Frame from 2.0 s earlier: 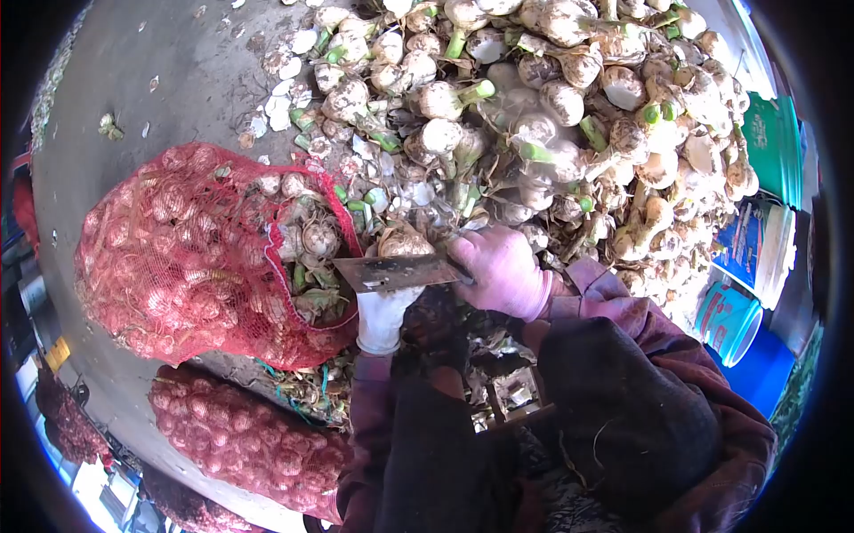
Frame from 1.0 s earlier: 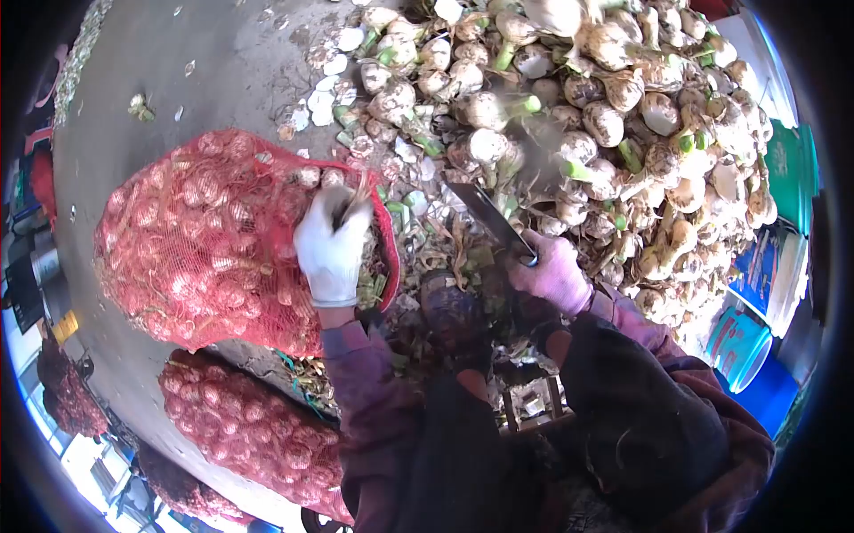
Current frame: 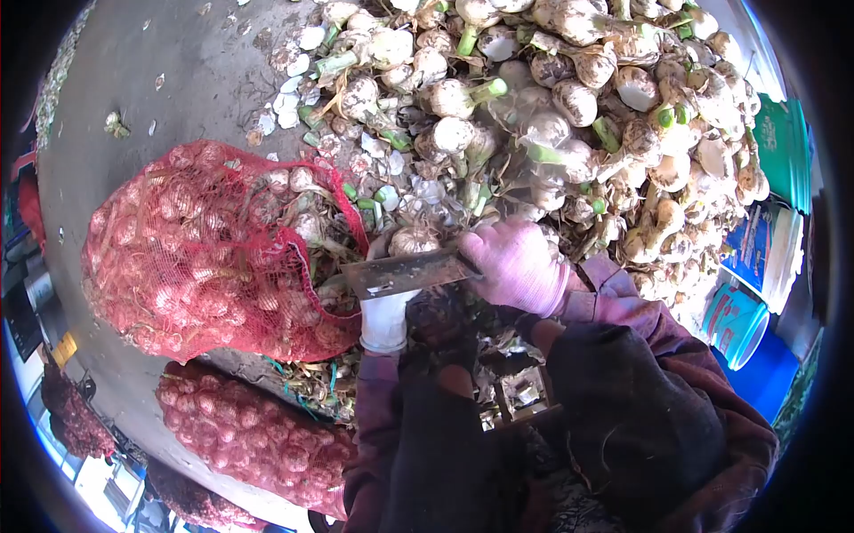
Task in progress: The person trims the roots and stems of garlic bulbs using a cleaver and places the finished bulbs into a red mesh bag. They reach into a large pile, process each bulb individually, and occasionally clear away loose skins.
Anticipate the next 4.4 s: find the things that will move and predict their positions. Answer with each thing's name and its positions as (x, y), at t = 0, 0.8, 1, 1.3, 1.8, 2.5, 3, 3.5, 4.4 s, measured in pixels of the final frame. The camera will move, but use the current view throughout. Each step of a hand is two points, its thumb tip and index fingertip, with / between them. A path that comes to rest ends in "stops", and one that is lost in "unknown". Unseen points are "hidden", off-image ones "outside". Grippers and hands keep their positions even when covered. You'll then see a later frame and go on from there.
metal cleaver: (407, 273) (431, 216) (429, 221) (422, 233) (456, 222) (427, 231) (402, 297) (436, 221) (438, 237)
garlic bulb: (414, 244) (425, 245) (419, 253) (407, 282) outside hidden hidden hidden hidden
garlic bulb: hidden hidden hidden hidden hidden (367, 252) (407, 261) (453, 386) (414, 289)
left hand: (422, 269)/(391, 231) (442, 263)/(397, 216) (416, 260)/(409, 229) (380, 268)/(395, 255) (386, 186)/(326, 143) (370, 280)/(342, 242) (390, 273)/(386, 238) (371, 405)/(401, 380) (408, 285)/(411, 247)
right hand: (472, 275)/(470, 248) (470, 266)/(472, 256) (467, 265)/(470, 253) (468, 261)/(471, 238) (482, 260)/(486, 241) (458, 256)/(462, 239) (461, 286)/(463, 262) (481, 241)/(485, 223) (474, 257)/(471, 235)

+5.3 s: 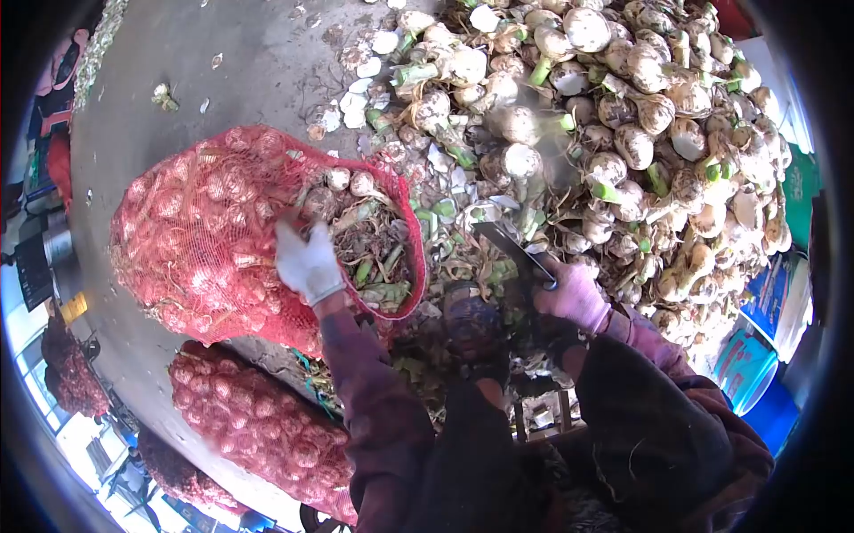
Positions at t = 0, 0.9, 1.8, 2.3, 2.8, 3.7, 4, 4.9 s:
metal cleaver: (512, 252) (466, 276) (500, 237) (494, 239) (517, 226) (506, 241) (489, 236) (463, 300)
garlic bulb: hidden (477, 255) (479, 279) (458, 256) (436, 216) hidden hidden hidden
garlic bulb: hidden hidden hidden hidden hidden hidden (432, 232) (483, 269)
left hand: (319, 215)/(291, 213) (482, 279)/(467, 242) (500, 299)/(475, 259) (460, 264)/(457, 238) (419, 217)/(428, 187) (354, 180)/(343, 166) (443, 246)/(423, 216) (486, 297)/(478, 258)
right hand: (538, 290)/(539, 273) (521, 293)/(528, 270) (534, 284)/(537, 274) (527, 280)/(535, 266) (538, 271)/(540, 258) (530, 283)/(531, 260) (521, 277)/(531, 270) (526, 293)/(526, 276)

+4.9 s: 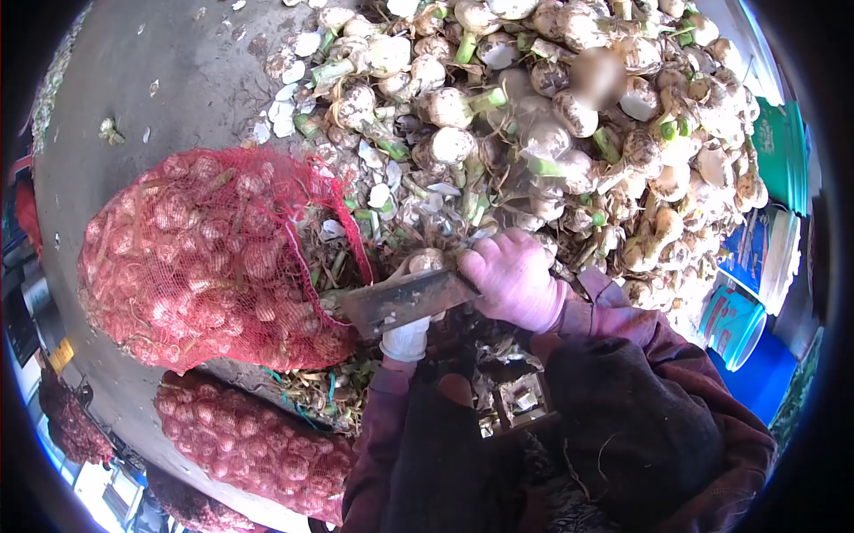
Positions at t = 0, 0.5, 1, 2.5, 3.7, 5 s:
metal cleaver: (406, 300) (411, 294) (437, 227) (459, 240) (412, 286) (453, 244)
left hand: (432, 292)/(419, 253) (444, 301)/(435, 269) (443, 267)/(411, 236) (283, 259)/(259, 238) (448, 292)/(437, 278) (392, 295)/(367, 264)
right hand: (473, 284)/(469, 267) (478, 282)/(474, 262) (477, 279)/(472, 265) (488, 282)/(486, 258) (473, 293)/(470, 264) (487, 267)/(488, 252)

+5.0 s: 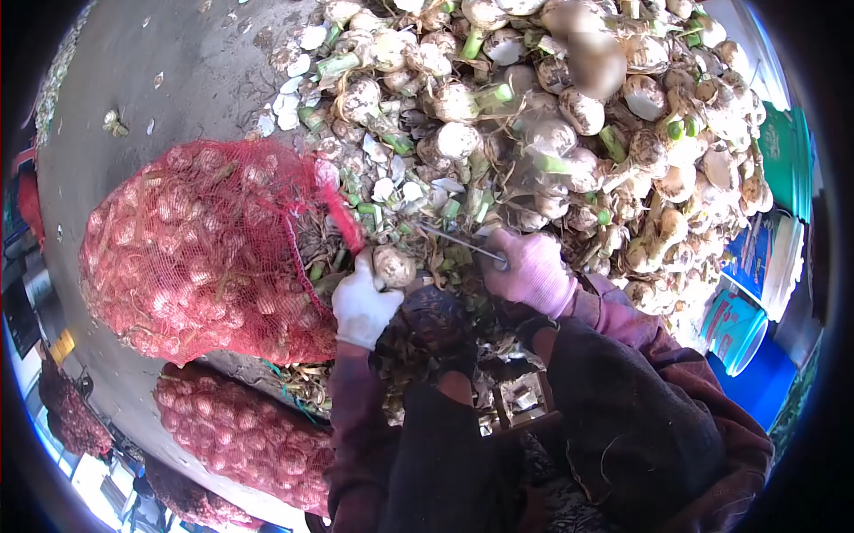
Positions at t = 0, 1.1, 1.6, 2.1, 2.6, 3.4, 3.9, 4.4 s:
metal cleaver: (456, 240) (405, 314) (463, 220) (461, 236) (456, 235) (422, 288) (415, 308) (460, 231)
garlic bulb: (392, 266) (406, 291) (326, 195) hidden hidden hidden hidden hidden
garlic bulb: hidden hidden hidden hidden (353, 242) (432, 252) (424, 270) (428, 317)
left hand: (394, 291)/(370, 259) (398, 331)/(401, 297) (364, 265)/(326, 186) (262, 226)/(244, 226) (369, 246)/(333, 214) (400, 267)/(405, 236) (397, 299)/(402, 270) (429, 339)/(403, 285)
right hand: (491, 264)/(491, 249) (468, 296)/(466, 270) (501, 259)/(503, 244) (494, 269)/(493, 250) (481, 264)/(486, 248) (483, 285)/(485, 260) (469, 292)/(470, 268) (494, 254)/(496, 240)

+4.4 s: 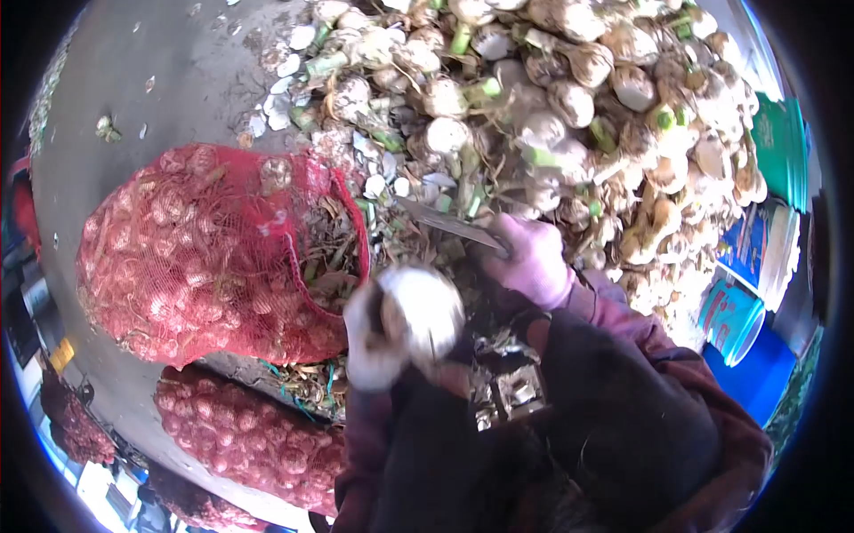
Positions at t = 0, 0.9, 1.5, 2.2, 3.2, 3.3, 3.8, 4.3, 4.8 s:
metal cleaver: (451, 225) (432, 242) (460, 218) (438, 231) (400, 308) (399, 312) (425, 218) (438, 237) (461, 220)
garlic bulb: (420, 312) (405, 302) hidden hidden hidden hidden hidden hidden hidden
garlic bulb: (275, 172) (275, 172) (275, 172) (423, 246) (406, 275) (404, 280) (413, 245) (401, 288) hidden
left hand: (422, 334)/(395, 281) (401, 301)/(398, 260) (310, 222)/(297, 224) (363, 272)/(372, 256) (396, 280)/(405, 263) (403, 300)/(401, 276) (431, 257)/(386, 212) (391, 293)/(394, 266) (369, 219)/(331, 193)
right hand: (486, 247)/(488, 233) (479, 260)/(477, 236) (483, 255)/(491, 242) (473, 265)/(473, 249) (455, 289)/(452, 264) (457, 285)/(454, 260) (466, 272)/(468, 263) (474, 260)/(476, 244) (488, 267)/(480, 243)

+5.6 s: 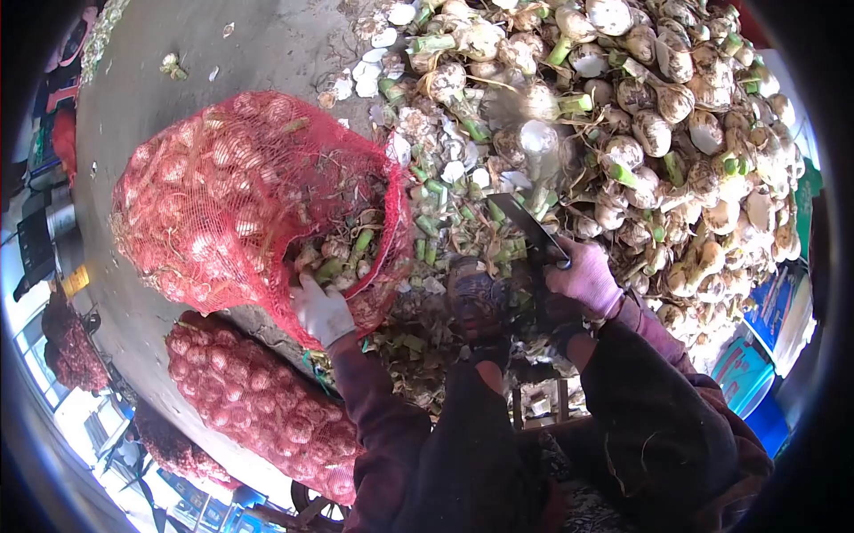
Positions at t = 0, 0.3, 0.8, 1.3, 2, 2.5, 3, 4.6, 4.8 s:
metal cleaver: (527, 228) (527, 227) (532, 243) (542, 223) (494, 244) (476, 273) (536, 232) (467, 250) (508, 224)
garlic bulb with green stem: (344, 277) (344, 277) (475, 290) (445, 236) (480, 245) (477, 252) (472, 200) (548, 67) (548, 67)
garlic bulb: hidden hidden hidden hidden hidden hidden hidden (475, 303) (495, 279)
left hand: (330, 289)/(301, 275) (313, 277)/(290, 265) (477, 254)/(476, 235) (454, 237)/(442, 225) (503, 273)/(497, 235) (453, 254)/(484, 240) (518, 244)/(489, 181) (487, 301)/(476, 259) (522, 303)/(501, 257)
right hand: (551, 270)/(549, 246) (550, 268)/(550, 247) (546, 263)/(549, 244) (561, 257)/(568, 244) (540, 268)/(548, 250) (534, 283)/(538, 257) (550, 260)/(558, 242) (536, 255)/(541, 239) (544, 254)/(553, 242)

